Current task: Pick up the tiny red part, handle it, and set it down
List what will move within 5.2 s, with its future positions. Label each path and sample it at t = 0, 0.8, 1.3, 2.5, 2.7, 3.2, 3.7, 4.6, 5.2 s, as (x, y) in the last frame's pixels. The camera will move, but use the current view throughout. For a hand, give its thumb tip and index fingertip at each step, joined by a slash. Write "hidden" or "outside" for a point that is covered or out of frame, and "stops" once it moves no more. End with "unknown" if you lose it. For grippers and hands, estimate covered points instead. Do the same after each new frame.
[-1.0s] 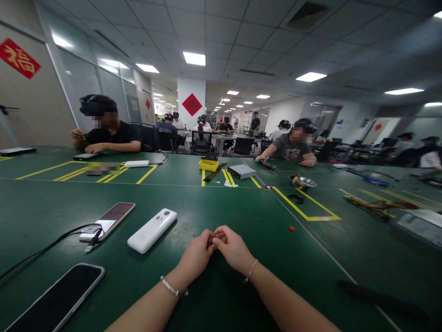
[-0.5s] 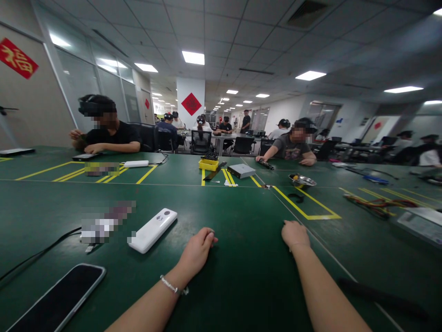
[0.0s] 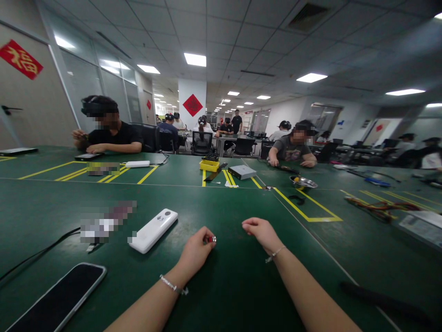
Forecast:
tiny orange-red cap: (244, 225) (227, 238) (222, 233) (213, 233) hidden hidden hidden (296, 231) (296, 231)
small dark red and metal switch: (213, 239) (210, 235) (215, 237) (212, 236) (214, 237) (221, 242) (251, 237) (297, 230) (280, 222)
left hand: (213, 243)/(213, 241) (213, 234)/(214, 238) (217, 240)/(217, 240) (216, 237)/(219, 239) (219, 237)/(221, 241) (220, 241)/(222, 244) (216, 242)/(218, 238) (212, 246)/(212, 226) (213, 250)/(217, 233)
right hand: (244, 227)/(242, 226) (226, 228)/(226, 235) (222, 234)/(221, 231) (212, 245)/(211, 232) (216, 245)/(214, 236) (218, 246)/(217, 242) (276, 218)/(278, 218) (231, 234)/(231, 219) (299, 231)/(290, 221)

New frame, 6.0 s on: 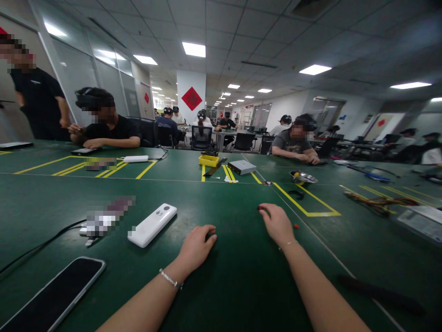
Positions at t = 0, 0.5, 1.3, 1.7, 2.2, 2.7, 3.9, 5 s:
tiny orange-red cap: (296, 226) (296, 226) (232, 224) (222, 228) (220, 227) (214, 225) hidden hidden
small dark red and metal switch: (260, 208) (243, 215) (208, 229) (214, 230) (216, 232) (211, 228) hidden hidden
left hand: (216, 236)/(216, 230) (213, 227)/(216, 234) (213, 233)/(212, 225) (215, 234)/(215, 229) (216, 235)/(217, 231) (213, 231)/(213, 230) (212, 237)/(214, 234) (212, 242)/(217, 229)
right hand: (263, 211)/(260, 208) (241, 223)/(238, 211) (232, 231)/(229, 224) (224, 225)/(222, 229) (219, 230)/(219, 226) (218, 227)/(213, 223) (296, 221)/(292, 221) (288, 217)/(297, 214)

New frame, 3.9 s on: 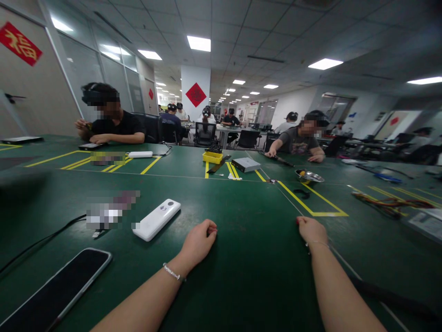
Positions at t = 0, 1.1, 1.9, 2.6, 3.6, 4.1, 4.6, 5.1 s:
tiny orange-red cap: hidden hidden (294, 220) hidden hidden (226, 226) (222, 226) hidden
small dark red and metal switch: hidden hidden (248, 213) hidden (219, 228) (218, 230) (219, 229) (215, 227)
left hand: (215, 233)/(217, 230) (215, 239)/(220, 226) (221, 240)/(221, 227) (215, 230)/(219, 225) (221, 233)/(223, 231) (219, 234)/(222, 228) (219, 234)/(221, 231) (217, 229)/(216, 229)
right hand: (300, 220)/(296, 220) (293, 216)/(301, 214) (250, 216)/(247, 215) (289, 218)/(289, 214) (222, 227)/(221, 225) (227, 222)/(229, 224) (223, 222)/(225, 228) (221, 223)/(217, 228)

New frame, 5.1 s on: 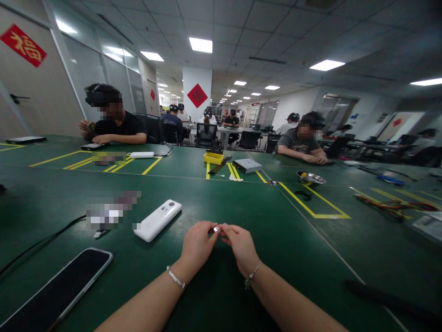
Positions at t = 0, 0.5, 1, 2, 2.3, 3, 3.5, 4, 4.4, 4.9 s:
tiny orange-red cap: hidden hidden hidden (294, 222) (294, 222) (294, 222) (294, 222) (288, 222) (286, 222) (269, 224)
small dark red and metal switch: (216, 229) (219, 231) (297, 221) (298, 221) (293, 220) (286, 219) (242, 218) (217, 226) (213, 230) (214, 229)
left hand: (218, 230)/(217, 230) (220, 236)/(221, 232) (218, 242)/(220, 231) (220, 236)/(222, 229) (220, 237)/(222, 231) unknown
right hand: (222, 224)/(218, 229) (221, 228)/(225, 229) (300, 220)/(296, 221) (251, 224)/(243, 215) (298, 226)/(288, 220) (286, 217)/(285, 218) (244, 221)/(241, 221) (266, 216)/(266, 206) (292, 223)/(288, 222) (274, 221)/(269, 221)

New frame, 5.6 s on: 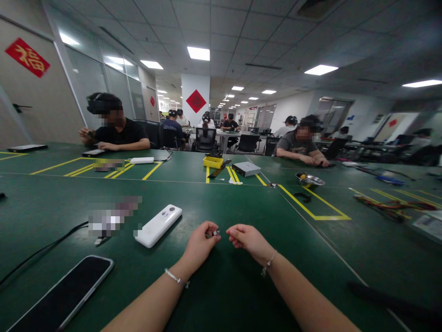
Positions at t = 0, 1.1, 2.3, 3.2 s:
left hand: (218, 238)/(218, 230) (216, 236)/(215, 239) (217, 243)/(219, 236) (219, 246)/(222, 234)
right hand: (229, 231)/(228, 235) (221, 232)/(214, 233) (300, 221)/(296, 223) (283, 217)/(290, 214)

